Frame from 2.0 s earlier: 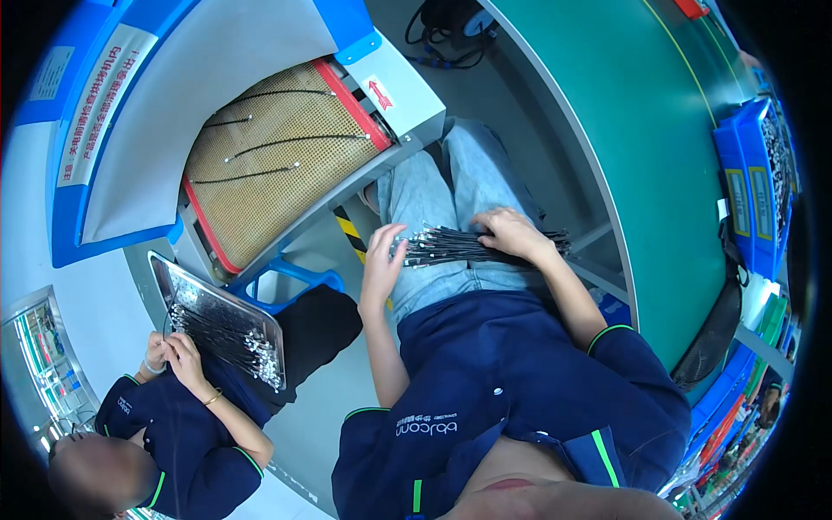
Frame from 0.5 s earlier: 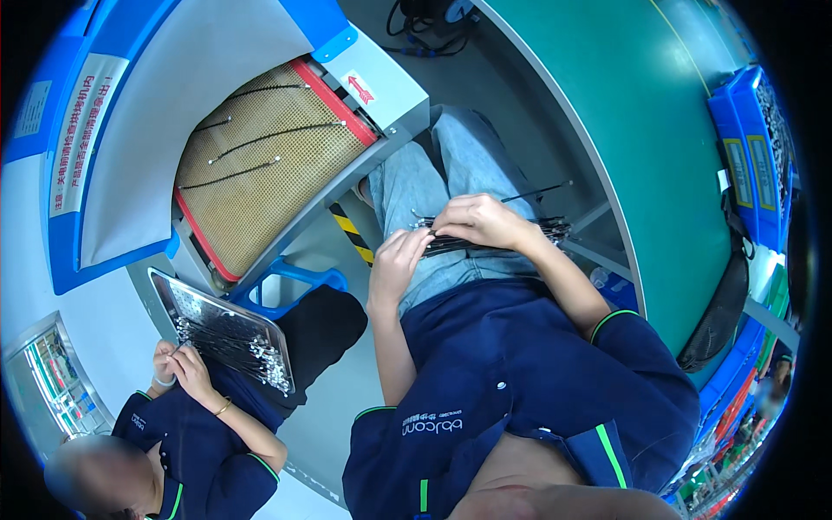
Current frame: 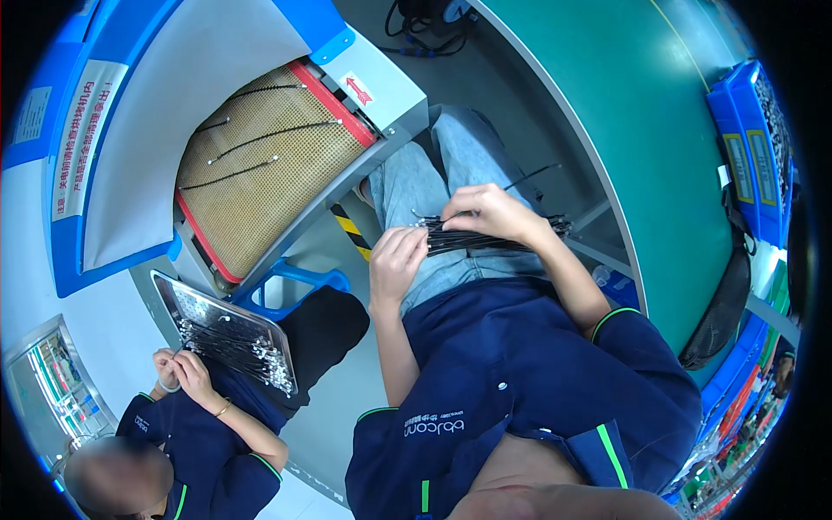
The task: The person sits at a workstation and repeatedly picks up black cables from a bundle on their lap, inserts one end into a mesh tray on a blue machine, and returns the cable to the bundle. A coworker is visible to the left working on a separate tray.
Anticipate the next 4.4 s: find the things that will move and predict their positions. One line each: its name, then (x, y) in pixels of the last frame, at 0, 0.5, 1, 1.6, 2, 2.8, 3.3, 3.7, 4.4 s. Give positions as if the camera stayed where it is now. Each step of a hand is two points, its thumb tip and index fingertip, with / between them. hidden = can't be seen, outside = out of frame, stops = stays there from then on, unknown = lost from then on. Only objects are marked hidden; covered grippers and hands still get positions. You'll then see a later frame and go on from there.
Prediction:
black cable with metal ends: (481, 204) (469, 208) (450, 212) (423, 209) (414, 205) (404, 232) (407, 235) (404, 227) (259, 161)
left hand: (424, 238)/(424, 231) (429, 234)/(428, 228) (401, 244)/(398, 238) (352, 257)/(347, 254) (338, 266)/(334, 262) (325, 276)/(322, 274) (327, 277)/(323, 275) (327, 267)/(322, 264) (237, 178)/(234, 176)
right hand: (447, 230)/(445, 221) (446, 226)/(443, 220) (464, 215)/(461, 207) (487, 189)/(484, 183) (488, 186)/(486, 178) (484, 207)/(485, 199) (490, 214)/(489, 205) (489, 209)/(492, 200) (369, 156)/(371, 146)

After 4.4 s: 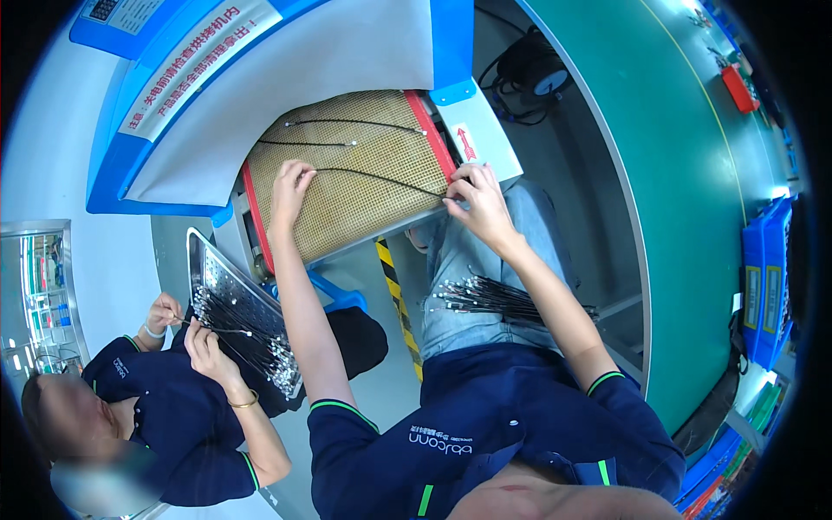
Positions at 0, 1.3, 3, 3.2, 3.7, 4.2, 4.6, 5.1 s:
black cable with metal ends: (380, 178) (411, 145) stops
black cable with metal ends: hidden hidden (527, 286) (526, 288) (526, 286) (528, 285) (511, 280) (481, 269)
left hand: (313, 173)/(309, 170) (456, 289)/(456, 269) (484, 295)/(480, 290) (483, 296)/(480, 291) (482, 293)/(481, 286) (479, 292)/(480, 287) (456, 290)/(456, 285) (404, 289)/(402, 285)
right hand: (451, 204)/(456, 196) (529, 299)/(529, 293) (499, 295)/(497, 287) (498, 298)/(495, 290) (498, 294)/(494, 286) (503, 290)/(500, 283) (514, 286)/(511, 277) (543, 270)/(542, 262)

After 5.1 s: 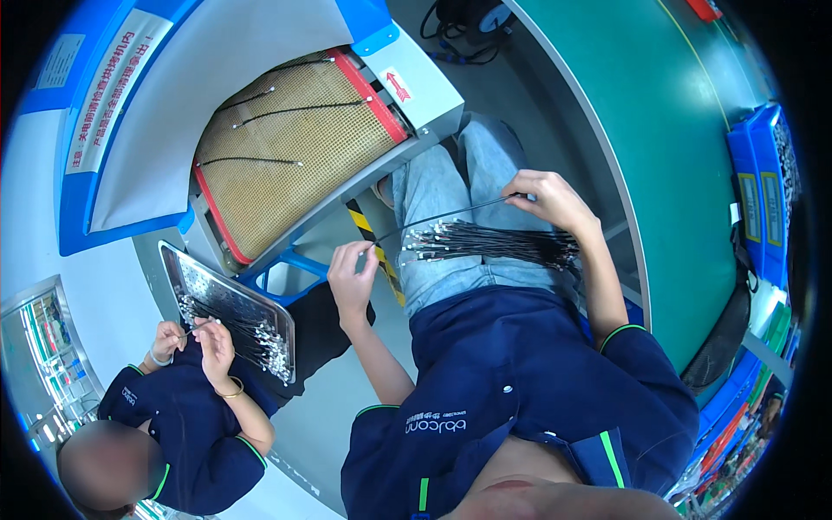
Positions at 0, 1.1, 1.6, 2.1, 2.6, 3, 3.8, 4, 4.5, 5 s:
black cable with metal ends: (442, 214) (429, 213) (433, 218) (430, 219) (430, 225) (433, 222) (440, 221) (437, 205) (389, 126) (308, 132)
left hand: (369, 252)/(365, 249) (353, 260)/(350, 256) (357, 262)/(353, 259) (349, 267)/(345, 264) (346, 271)/(341, 268) (347, 269)/(343, 266) (347, 256)/(343, 251) (338, 233)/(335, 228) (296, 116)/(292, 110) (251, 131)/(249, 128)
right hand: (509, 202)/(506, 194) (521, 189)/(511, 176) (518, 187)/(514, 176) (514, 190)/(509, 181) (512, 201)/(514, 193) (513, 199)/(517, 192) (526, 206)/(528, 200) (528, 199)/(530, 194) (481, 169)/(486, 164) (387, 157)/(389, 148)

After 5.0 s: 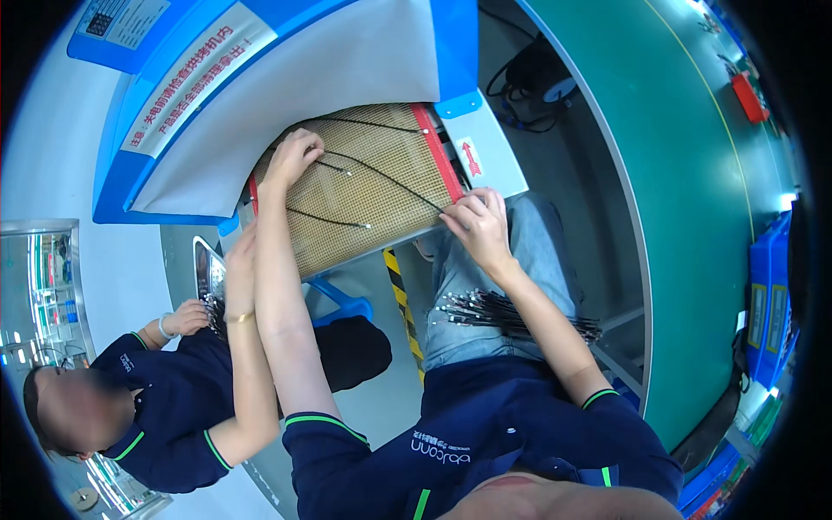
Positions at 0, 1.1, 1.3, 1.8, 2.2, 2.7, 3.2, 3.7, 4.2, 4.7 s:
black cable with metal ends: hidden hidden hidden hidden hidden (517, 306) (524, 300) (538, 301) stops
left hand: (320, 150)/(318, 147) (457, 307)/(452, 285) (342, 329)/(353, 284) (462, 296)/(467, 283) (479, 305)/(481, 291) (468, 310)/(470, 304) (469, 312)/(472, 306) (487, 318)/(486, 312) stops
right hand: (447, 218)/(452, 210) (520, 311)/(520, 302) (523, 311)/(524, 304) (521, 312)/(528, 304) (523, 313)/(528, 307) (541, 311)/(538, 303) (537, 309)/(533, 302) (510, 318)/(506, 311) (503, 321)/(501, 314) (500, 319)/(498, 312)

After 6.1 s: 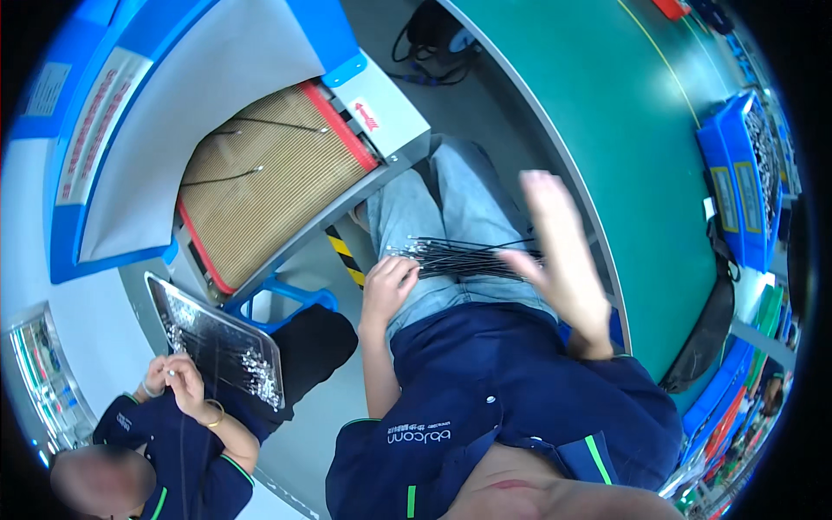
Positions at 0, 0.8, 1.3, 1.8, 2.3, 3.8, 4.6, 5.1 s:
black cable with metal ends: (474, 248) (465, 263) (467, 255) (451, 249) (442, 254) (413, 261) (412, 267) (402, 263)
left hand: (416, 271)/(414, 266) (411, 272)/(410, 267) (409, 272)/(409, 266) (375, 285)/(373, 281) (367, 289)/(366, 284) (322, 298)/(319, 295) (321, 302)/(317, 300) (317, 295)/(313, 292)
right hand: (511, 255)/(532, 179) (450, 268)/(442, 255) (450, 265)/(445, 258) (730, 285)/(722, 267) (494, 234)/(487, 225) (486, 242)/(487, 233) (487, 247)/(489, 240) (482, 241)/(486, 234)

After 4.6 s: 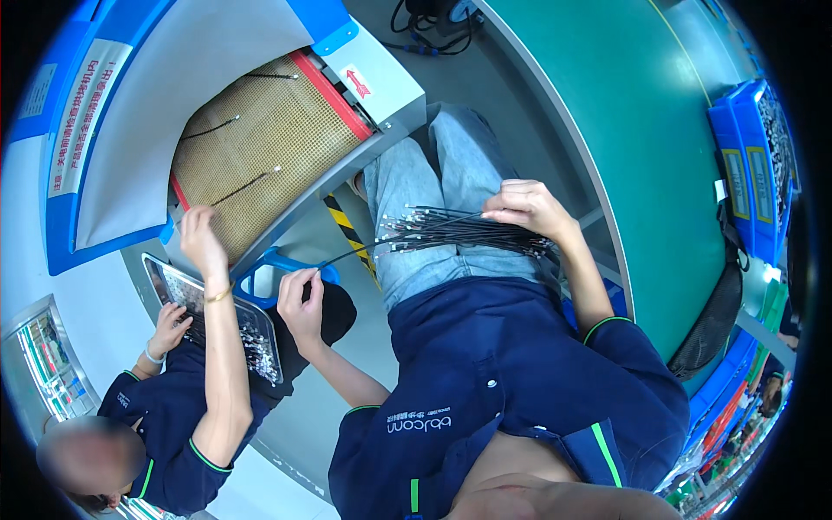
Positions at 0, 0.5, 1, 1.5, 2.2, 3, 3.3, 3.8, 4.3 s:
black cable with metal ends: (403, 234) (386, 232) (276, 178) (243, 136) (271, 120) stops
left hand: (315, 272)/(311, 270) (312, 264)/(307, 261) (251, 184)/(248, 181) (232, 155)/(228, 153) (379, 228)/(378, 215) (405, 236)/(402, 215) (407, 234)/(407, 221) (426, 241)/(423, 232) (428, 241)/(424, 234)
right hand: (487, 218)/(489, 210) (482, 211)/(486, 204) (409, 167)/(413, 158) (355, 139)/(355, 128) (471, 227)/(473, 220) (475, 223)/(476, 217) (478, 220)/(477, 214) (443, 238)/(440, 229) (444, 241)/(439, 233)

